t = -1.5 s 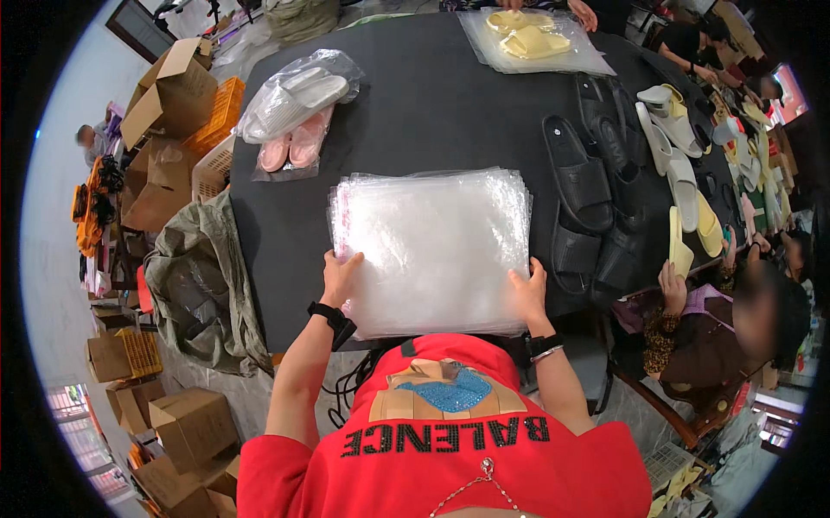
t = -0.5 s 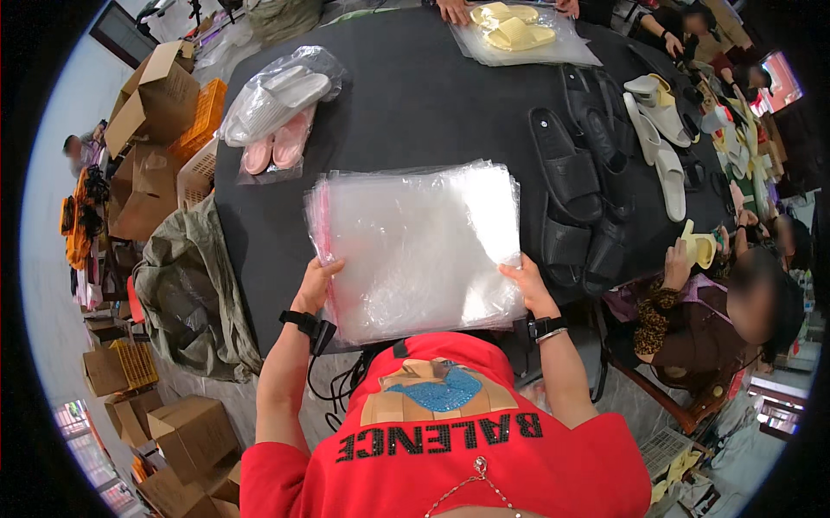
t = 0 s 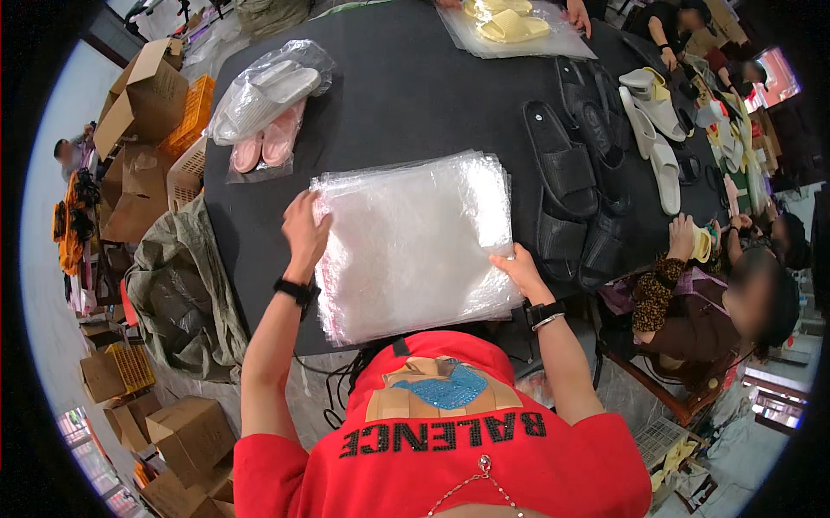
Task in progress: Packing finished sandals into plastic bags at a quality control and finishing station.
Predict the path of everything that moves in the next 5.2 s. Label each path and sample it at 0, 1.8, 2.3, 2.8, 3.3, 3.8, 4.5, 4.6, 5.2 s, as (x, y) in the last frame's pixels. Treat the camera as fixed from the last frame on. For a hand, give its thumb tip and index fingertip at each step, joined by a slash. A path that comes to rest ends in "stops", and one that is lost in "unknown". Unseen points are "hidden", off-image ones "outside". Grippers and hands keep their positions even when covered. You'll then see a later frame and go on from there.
left hand: (330, 216)/(316, 191) (307, 251)/(283, 245) (347, 275)/(328, 245) (371, 306)/(363, 276) (367, 308)/(364, 278) (345, 314)/(334, 282) (348, 312)/(349, 283) (343, 313)/(343, 283) (361, 307)/(361, 276)
right hand: (493, 259)/(499, 249) (490, 258)/(511, 239) (464, 282)/(480, 241) (440, 323)/(439, 279) (452, 303)/(453, 277) (452, 300)/(452, 273) outside/(532, 512) outside unknown

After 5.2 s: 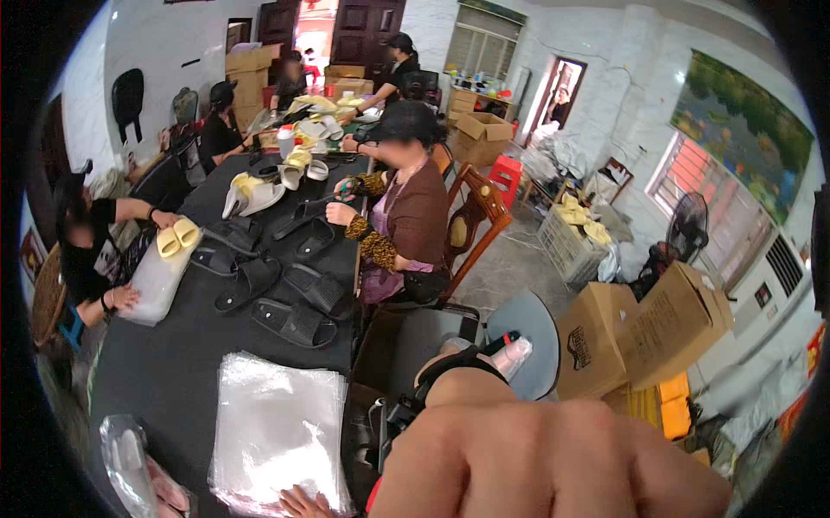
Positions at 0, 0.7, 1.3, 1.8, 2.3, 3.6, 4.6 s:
left hand: (324, 498)/(295, 488) (278, 465)/(260, 459) (283, 457)/(263, 450) stops
right hand: outside (699, 451)/(683, 433) (468, 348)/(468, 349) (472, 406)/(470, 409) (462, 399)/(460, 400) (527, 415)/(551, 401) (522, 415)/(545, 401)

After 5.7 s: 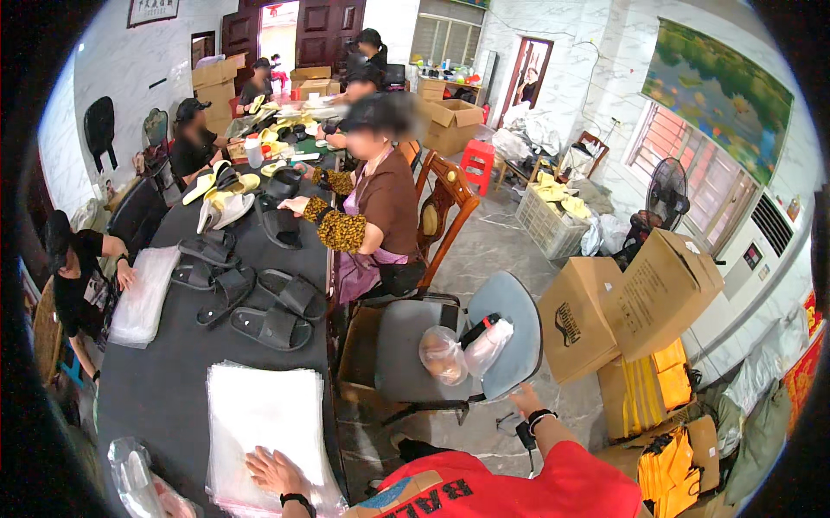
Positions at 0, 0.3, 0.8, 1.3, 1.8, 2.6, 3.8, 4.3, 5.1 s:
left hand: (275, 455)/(257, 452) (275, 458)/(255, 454) (277, 454)/(259, 450) (279, 454)/(259, 450) (286, 461)/(265, 457) (270, 505)/(250, 508) (274, 505)/(257, 510) (273, 503)/(256, 506) (280, 505)/(260, 508)
right hand: (508, 397)/(520, 381) (501, 400)/(510, 389) (471, 393)/(474, 382) (420, 389)/(420, 380) (335, 409)/(321, 386) (284, 417)/(273, 385) (523, 211)/(525, 213) (308, 409)/(290, 377) (303, 423)/(278, 401)

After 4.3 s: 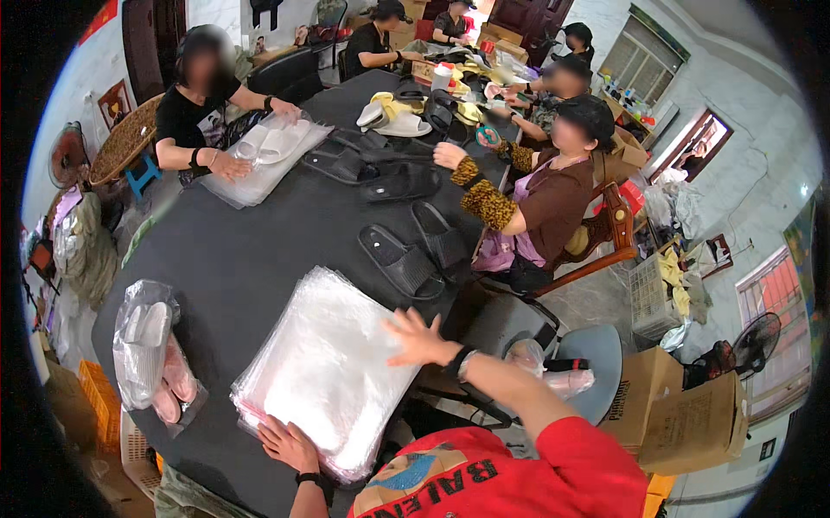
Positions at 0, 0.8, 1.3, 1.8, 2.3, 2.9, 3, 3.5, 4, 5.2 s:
pair of white slide sandals: hidden hidden hidden hidden hidden hidden hidden outside (271, 396) (320, 378)
single clear plastic bag: hidden hidden hidden hidden hidden hidden hidden outside (277, 414) (333, 376)
left hand: (289, 426)/(267, 419) (296, 432)/(272, 424) (300, 421)/(277, 415) (264, 447)/(251, 439) outside (208, 491)/(197, 484) (206, 505)/(193, 498) unknown
right hand: (394, 363)/(392, 321) (376, 371)/(365, 339) (368, 394)/(353, 365) (367, 383)/(347, 356) (371, 476)/(342, 442) unknown

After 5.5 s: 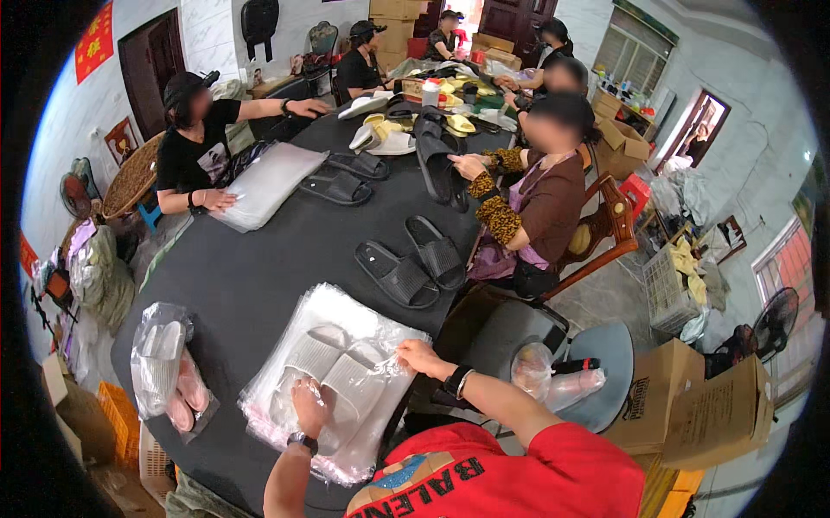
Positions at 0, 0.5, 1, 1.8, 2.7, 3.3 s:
pair of white slide sandals: (331, 376) (291, 452) (288, 368) (325, 385) (358, 197) (358, 197)
left hand: (327, 393)/(319, 386) (282, 467)/(278, 460) (283, 385)/(275, 375) (317, 404)/(313, 392) (339, 280)/(337, 249) (328, 414)/(305, 398)
right hand: (397, 351)/(397, 356) (409, 323)/(408, 329) (407, 338)/(400, 332) (412, 340)/(407, 336) (415, 342)/(404, 337) (408, 323)/(397, 314)

